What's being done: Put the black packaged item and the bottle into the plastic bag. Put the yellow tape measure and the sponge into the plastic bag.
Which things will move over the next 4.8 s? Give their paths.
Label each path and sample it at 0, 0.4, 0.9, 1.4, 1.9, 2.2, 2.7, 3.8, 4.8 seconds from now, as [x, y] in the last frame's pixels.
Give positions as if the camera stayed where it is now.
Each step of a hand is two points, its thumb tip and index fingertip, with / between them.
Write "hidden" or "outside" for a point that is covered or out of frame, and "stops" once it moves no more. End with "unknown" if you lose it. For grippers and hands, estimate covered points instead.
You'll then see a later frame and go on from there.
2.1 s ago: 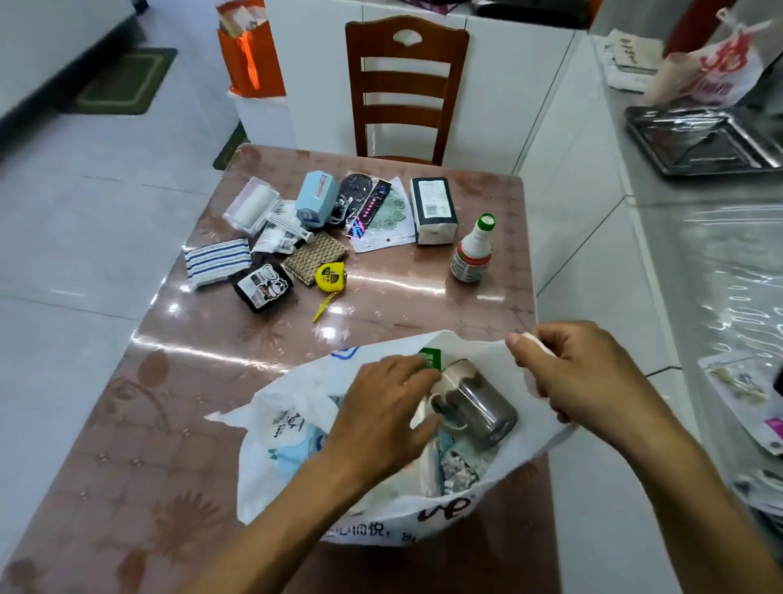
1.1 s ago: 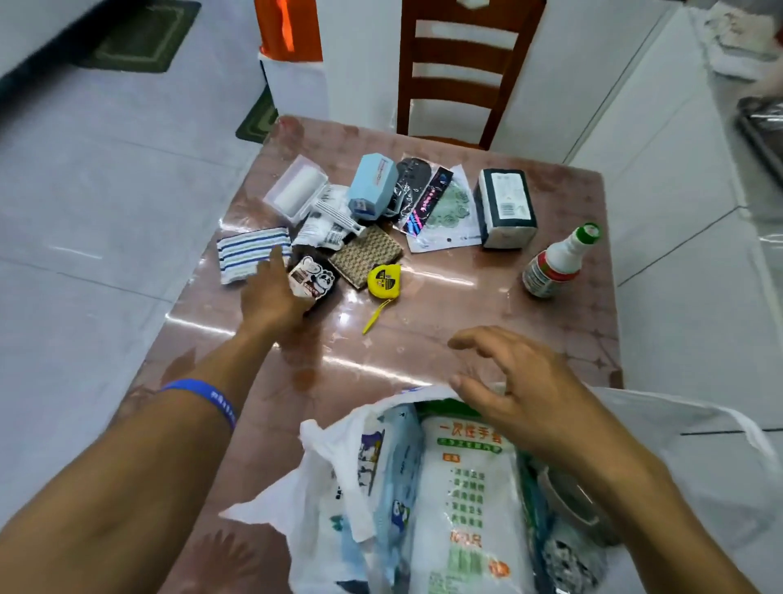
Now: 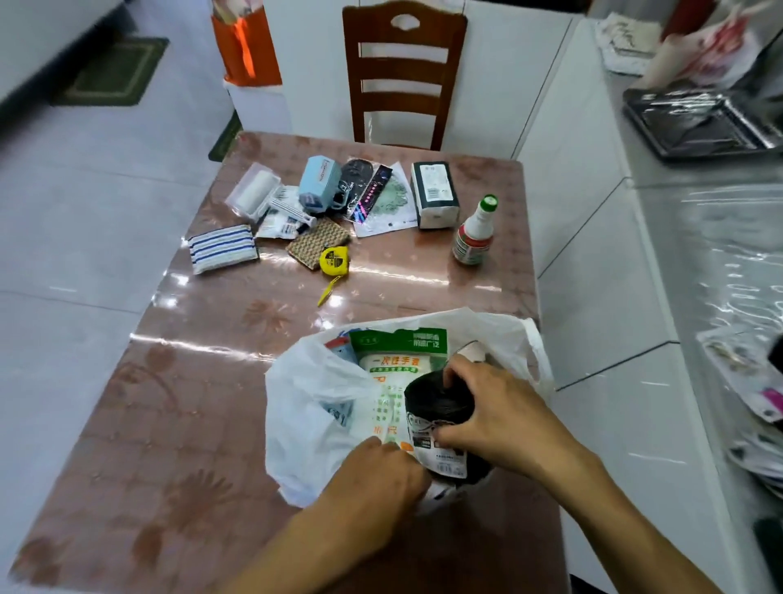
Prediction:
white Dove plastic bag: [398, 410] [405, 418] [410, 423] [402, 424] [400, 413] [413, 404] [410, 395] [414, 387] [413, 388]
black package with panda label: [443, 426] [456, 438] [457, 445] [420, 405] stops
white bottle with green cap: [475, 231] [475, 231] [475, 231] [475, 231] [475, 231] [475, 231] [475, 231] [450, 253] [406, 317]
left hand: [391, 547]/[386, 515] [430, 512]/[425, 516] [407, 489]/[387, 454] [297, 364]/[303, 315] [263, 338]/[289, 285] [289, 332]/[286, 251] [287, 329]/[275, 292] [303, 275]/[295, 234] [264, 245]/[278, 287]
right hand: [434, 436]/[451, 393] [434, 435]/[447, 405] [429, 418]/[450, 398] [494, 331]/[509, 279] [454, 351]/[474, 326] [478, 298]/[489, 318] [453, 270]/[468, 280] [468, 213]/[495, 215] [382, 266]/[388, 269]

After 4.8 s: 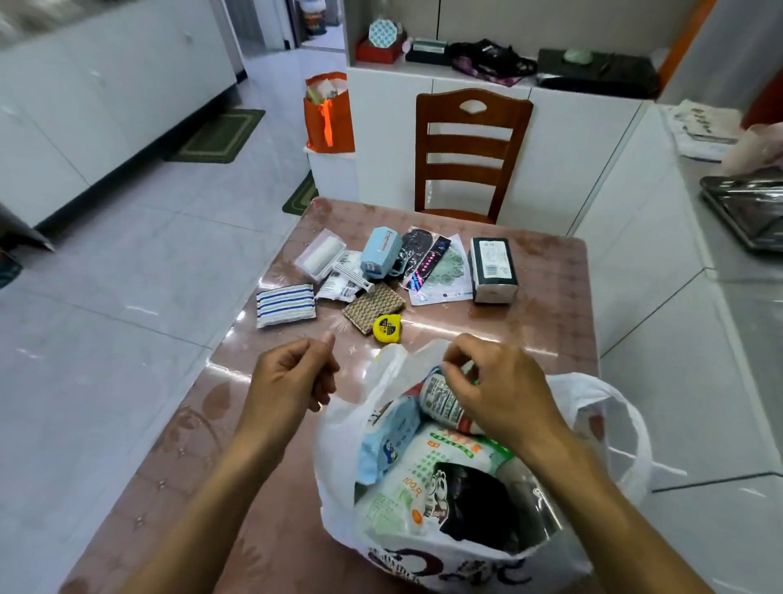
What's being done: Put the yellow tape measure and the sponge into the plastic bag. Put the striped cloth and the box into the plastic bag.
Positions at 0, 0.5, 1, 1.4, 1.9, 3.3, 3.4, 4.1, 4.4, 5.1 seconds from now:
white Dove plastic bag: [459, 484] [458, 479] [450, 465] [443, 446] [448, 436] [431, 424] [436, 420] [453, 448] [438, 438] [436, 392]
yellow tape measure: [387, 328] [387, 328] [387, 328] [387, 328] [392, 324] [402, 399] stops
brown woven sponge: [373, 306] [373, 306] [373, 306] [373, 306] [373, 306] [359, 302] [345, 271] [410, 336] stops
left hand: [331, 335]/[339, 375] [431, 391]/[434, 338] [357, 362]/[379, 371] [313, 338]/[323, 341] [400, 334]/[397, 324] [353, 303]/[348, 302] [342, 282]/[341, 280] [371, 367]/[356, 367] [344, 339]/[327, 363] [292, 301]/[289, 318]
right hand: [442, 363]/[447, 366] [517, 385]/[525, 395] [506, 363]/[507, 379] [494, 343]/[502, 356] [483, 338]/[488, 343] [486, 364]/[485, 354] [497, 368]/[489, 354] [515, 351]/[515, 350] [516, 324]/[520, 326] [312, 382]/[330, 337]

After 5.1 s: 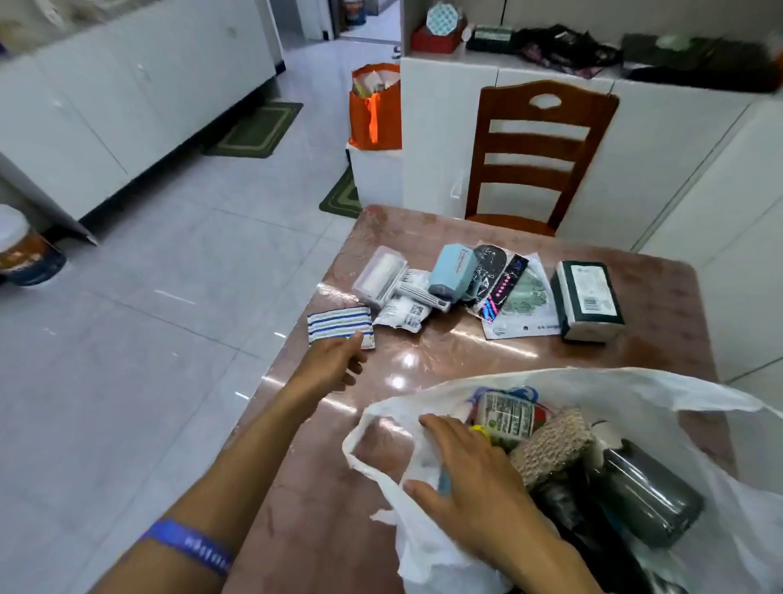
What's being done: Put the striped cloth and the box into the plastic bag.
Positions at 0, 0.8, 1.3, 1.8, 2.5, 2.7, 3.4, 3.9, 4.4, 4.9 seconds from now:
white Dove plastic bag: [563, 490] [540, 492] [553, 518] [578, 566] outside outside [541, 503] [540, 516] [513, 482] [513, 482]
blue and white striped cloth: [340, 327] [414, 275] [537, 434] [466, 469] stops
left hand: [362, 343]/[356, 361] [416, 317]/[410, 320] [513, 465]/[515, 468] [480, 497]/[467, 445] [476, 408]/[499, 441] [512, 357]/[574, 405] [415, 411]/[446, 456] [417, 470]/[445, 501] [418, 380]/[431, 411] [473, 283]/[465, 278]
right hand: [404, 471]/[420, 404] [445, 450]/[446, 422] [679, 410]/[704, 381] outside/[771, 506] outside outside outside outside outside [610, 312]/[637, 298]

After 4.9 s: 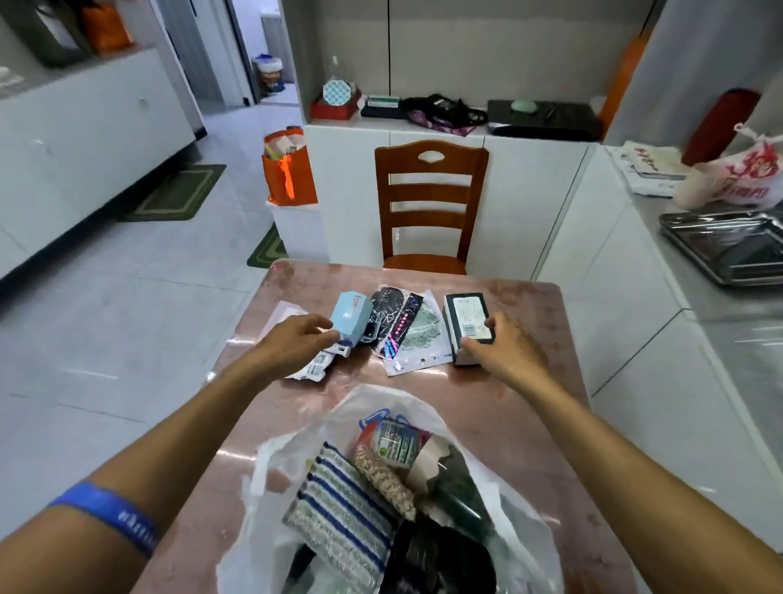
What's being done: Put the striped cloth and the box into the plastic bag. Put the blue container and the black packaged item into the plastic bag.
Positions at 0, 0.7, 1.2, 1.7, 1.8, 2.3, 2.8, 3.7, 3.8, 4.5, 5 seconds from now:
white Dove plastic bag: [391, 502] [391, 502] [391, 502] [413, 534] [413, 531] [408, 516] [407, 508] [413, 506] [433, 500] stops
dark green and white box: [469, 326] [454, 352] [396, 420] [407, 498] [403, 466] [462, 499] [464, 506] [466, 519] [457, 504] stops
white lint roller with clear cover: [281, 318] [281, 318] [281, 318] [281, 318] [281, 318] [281, 318] [281, 318] [281, 318] [281, 318] [281, 318] [268, 333]
left hand: [336, 331]/[335, 326] [376, 363]/[382, 365] [383, 394]/[344, 351] [379, 505]/[345, 446] [378, 502]/[339, 447] outside/[406, 485] outside/[416, 484] [413, 539]/[398, 497] [401, 489]/[400, 458] [321, 357]/[327, 334] [297, 376]/[302, 368]
right hand: [460, 339]/[485, 323] [446, 362]/[478, 347] [410, 541]/[438, 402] [534, 532]/[523, 523] [534, 532]/[525, 534] [516, 529]/[510, 547] [513, 529]/[504, 544] [489, 494]/[519, 473] [477, 467]/[506, 431] [355, 336]/[365, 304] [374, 355]/[378, 324]

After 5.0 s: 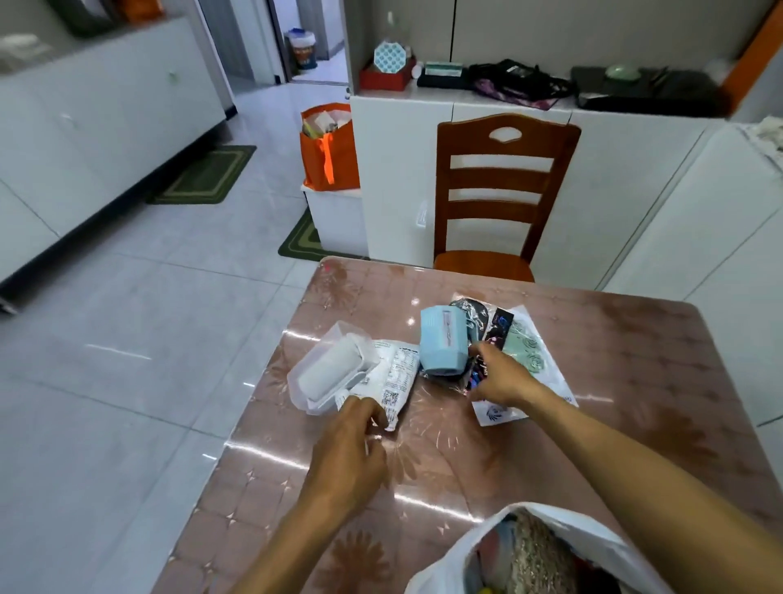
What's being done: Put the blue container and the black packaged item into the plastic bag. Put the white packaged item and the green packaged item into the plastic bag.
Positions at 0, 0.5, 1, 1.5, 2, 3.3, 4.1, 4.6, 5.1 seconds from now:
white Dove plastic bag: [538, 561] [538, 561] [538, 561] [538, 561] outside outside outside outside outside
light blue cup with handle: [444, 339] [491, 378] hidden hidden outside outside outside stops
white lint roller with clear cover: [332, 369] [374, 371] hidden hidden outside outside stops
packaged black eye mask: [482, 336] [501, 428] hidden hidden hidden outside outside [597, 473] [508, 439]
left hand: [376, 440]/[385, 432] [416, 489]/[435, 490] unknown
right hand: [466, 398]/[467, 353] [502, 393]/[516, 405] unknown

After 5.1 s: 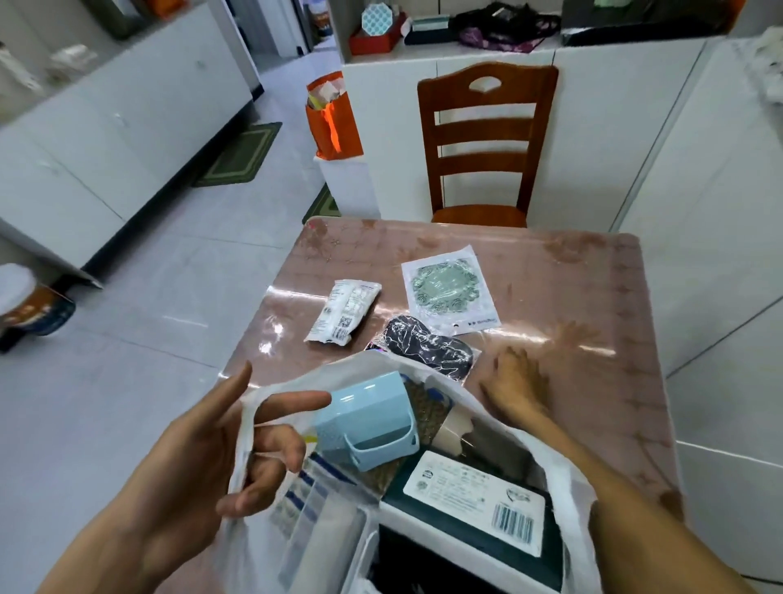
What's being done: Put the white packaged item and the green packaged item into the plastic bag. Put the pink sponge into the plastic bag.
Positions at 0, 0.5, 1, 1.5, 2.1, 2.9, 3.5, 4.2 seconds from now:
white Dove plastic bag: [410, 490] [416, 490] [392, 553] [389, 553] [453, 464] stops
packaged black eye mask: [426, 348] [434, 337] [452, 302] [385, 515] stops
small white printed packet: [343, 311] [343, 311] [343, 311] [343, 311] [343, 311] [343, 311] [341, 325] [330, 406]
green doily in white packet: [448, 289] [448, 289] [448, 289] [448, 289] [448, 289] [443, 303] [445, 337] [642, 333]
left hand: [260, 374]/[329, 407] [272, 391]/[319, 412] [199, 408]/[249, 416] [192, 436]/[246, 470] [343, 399]/[334, 366] [328, 418]/[337, 358] [353, 333]/[345, 330] [282, 498]/[315, 442]
right hand: [480, 366]/[491, 355] [453, 377]/[463, 373] [534, 367]/[524, 316] [374, 534]/[424, 470] [453, 322]/[461, 315] [467, 334]/[466, 330] [475, 361]/[471, 356] outside/[695, 260]

